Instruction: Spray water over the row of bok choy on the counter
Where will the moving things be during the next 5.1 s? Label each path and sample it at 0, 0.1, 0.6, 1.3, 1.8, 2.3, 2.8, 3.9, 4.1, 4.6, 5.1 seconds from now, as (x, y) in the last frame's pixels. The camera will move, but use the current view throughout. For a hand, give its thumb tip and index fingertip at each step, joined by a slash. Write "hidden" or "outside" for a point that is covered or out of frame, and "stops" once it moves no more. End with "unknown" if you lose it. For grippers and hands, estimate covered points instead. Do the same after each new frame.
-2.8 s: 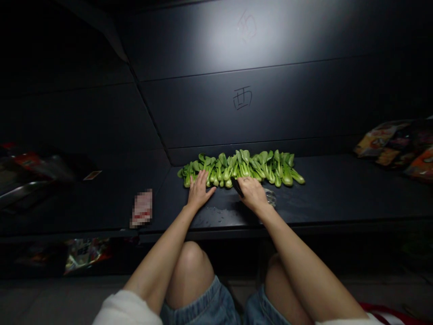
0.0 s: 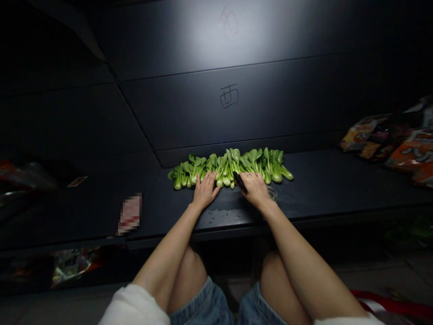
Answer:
clear spray bottle with black nozzle: (256, 190) (256, 189) (258, 190) (259, 190) (260, 190) (258, 191) (264, 190) (269, 190) (269, 190) (266, 191) (272, 189)
left hand: (219, 187)/(218, 172) (219, 186)/(218, 172) (216, 182)/(218, 175) (216, 181)/(217, 180) (213, 182)/(217, 178) (214, 184)/(217, 177) (214, 184)/(218, 176) (226, 177)/(226, 172) (226, 174)/(223, 174) (229, 183)/(227, 173) (229, 184)/(229, 173)
right hand: (238, 182)/(240, 179) (239, 182)/(240, 178) (243, 185)/(242, 179) (246, 188)/(242, 178) (246, 188)/(243, 179) (245, 190)/(241, 181) (250, 186)/(247, 179) (255, 187)/(249, 177) (255, 187)/(249, 178) (252, 188)/(248, 181) (256, 185)/(252, 177)

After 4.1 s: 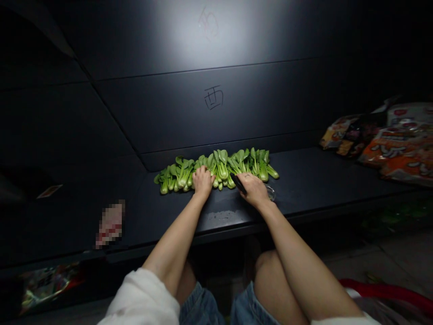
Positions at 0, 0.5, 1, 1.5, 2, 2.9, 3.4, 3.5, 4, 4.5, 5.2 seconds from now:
clear spray bottle with black nozzle: (255, 190) (253, 191) (258, 189) (267, 191) (271, 189) (280, 191) (262, 190) (256, 191) (245, 193) (235, 193) (231, 194)
left hand: (214, 175)/(212, 175) (217, 185)/(215, 174) (217, 186)/(217, 174) (225, 183)/(224, 172) (225, 183)/(225, 172) (224, 183)/(225, 171) (218, 183)/(217, 172) (215, 184)/(215, 173) (203, 189)/(203, 177) (203, 190)/(202, 178) (188, 189)/(186, 178)
right hand: (242, 188)/(236, 179) (239, 189)/(235, 182) (243, 185)/(239, 178) (250, 184)/(249, 178) (255, 184)/(254, 177) (265, 180)/(265, 174) (250, 185)/(247, 179) (245, 186)/(242, 181) (232, 191)/(229, 184) (223, 192)/(220, 185) (218, 194)/(215, 187)

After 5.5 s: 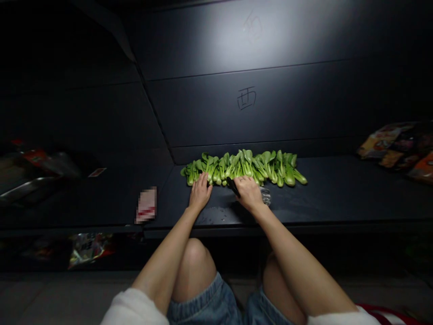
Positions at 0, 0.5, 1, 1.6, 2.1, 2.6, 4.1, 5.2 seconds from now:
clear spray bottle with black nozzle: (250, 192) (247, 192) (242, 193) (238, 193) (234, 192) (231, 194) (222, 195) (225, 194)
left hand: (210, 185)/(208, 174) (210, 185)/(206, 173) (209, 184)/(205, 173) (207, 184)/(203, 173) (196, 184)/(193, 175) (197, 185)/(194, 176) (188, 186)/(189, 177) (188, 187)/(189, 177)
right hand: (237, 192)/(235, 184) (234, 192)/(232, 185) (230, 192)/(228, 186) (225, 192)/(223, 185) (222, 193)/(219, 186) (220, 194)/(216, 188) (210, 196)/(206, 189) (213, 196)/(209, 188)

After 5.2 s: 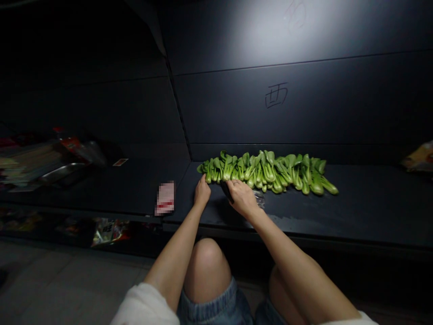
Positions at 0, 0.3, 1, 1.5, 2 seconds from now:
clear spray bottle with black nozzle: (244, 196) (253, 196) (262, 196) (271, 196) (276, 196)
left hand: (205, 184)/(205, 173) (206, 183)/(207, 173) (208, 184)/(211, 174) (212, 183)/(215, 174) (228, 183)/(231, 172)
right hand: (232, 196)/(228, 187) (240, 194)/(237, 187) (249, 191)/(246, 185) (255, 187)/(255, 183) (261, 189)/(259, 184)

